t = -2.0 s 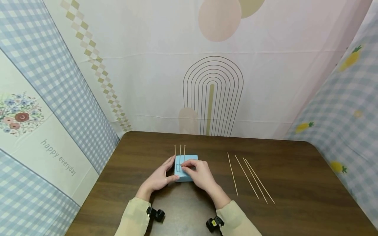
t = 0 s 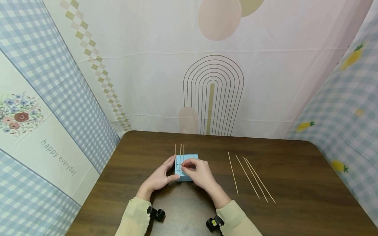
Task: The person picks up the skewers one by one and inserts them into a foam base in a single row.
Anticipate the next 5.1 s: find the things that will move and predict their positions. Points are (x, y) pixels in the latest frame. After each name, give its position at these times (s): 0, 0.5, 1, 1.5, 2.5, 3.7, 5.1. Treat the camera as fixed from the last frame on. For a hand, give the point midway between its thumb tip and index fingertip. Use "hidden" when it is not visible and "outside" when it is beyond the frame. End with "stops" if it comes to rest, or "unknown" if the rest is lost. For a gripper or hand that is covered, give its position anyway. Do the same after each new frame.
thin bamboo skewer: (260, 180) (260, 180) (260, 180) (260, 180) (260, 180) (264, 181) (263, 169)
right hand: (182, 167) (183, 166) (205, 164) (246, 167) (262, 178) (265, 180) (263, 169)

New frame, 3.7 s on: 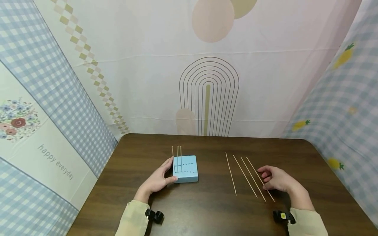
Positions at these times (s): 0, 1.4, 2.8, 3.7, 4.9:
thin bamboo skewer: (260, 180) (260, 168) (203, 145) (190, 151) (187, 157)
right hand: (262, 179) (259, 168) (198, 159) (188, 162) (186, 166)

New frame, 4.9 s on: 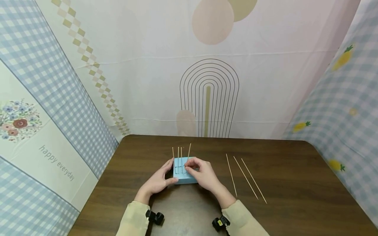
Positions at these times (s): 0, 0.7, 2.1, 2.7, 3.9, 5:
right hand: (186, 167) (185, 169) (185, 169) (185, 169) (186, 170) (196, 168)

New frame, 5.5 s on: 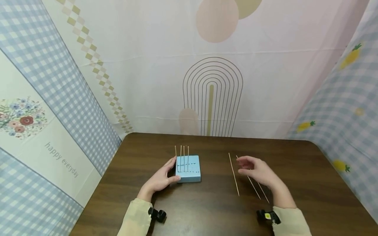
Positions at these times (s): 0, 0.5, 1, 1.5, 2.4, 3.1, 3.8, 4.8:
thin bamboo skewer: (258, 182) (258, 182) (257, 181) (257, 180) (258, 181) (261, 176) (260, 166) (234, 158)
right hand: (238, 165) (257, 173) (257, 178) (258, 177) (260, 179) (261, 176) (260, 167) (235, 162)

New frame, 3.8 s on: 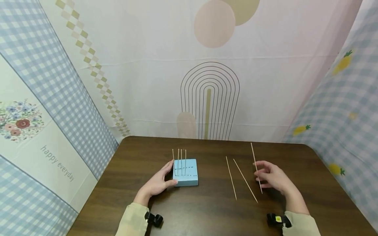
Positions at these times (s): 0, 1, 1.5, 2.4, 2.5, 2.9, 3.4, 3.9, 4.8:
thin bamboo skewer: (256, 168) (231, 160) (202, 150) (196, 153) (195, 154) (193, 156) (190, 158) (189, 161) (189, 162)
right hand: (256, 169) (232, 164) (201, 159) (193, 161) (192, 162) (191, 163) (189, 166) (188, 168) (189, 170)

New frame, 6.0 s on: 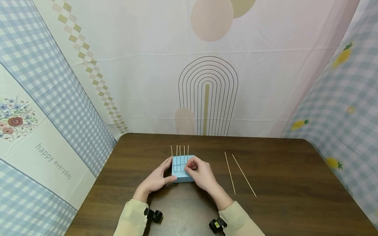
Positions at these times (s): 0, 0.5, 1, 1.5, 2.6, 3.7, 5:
right hand: (187, 167) (186, 166) (186, 167) (189, 166) (233, 164) (246, 176) (246, 178)

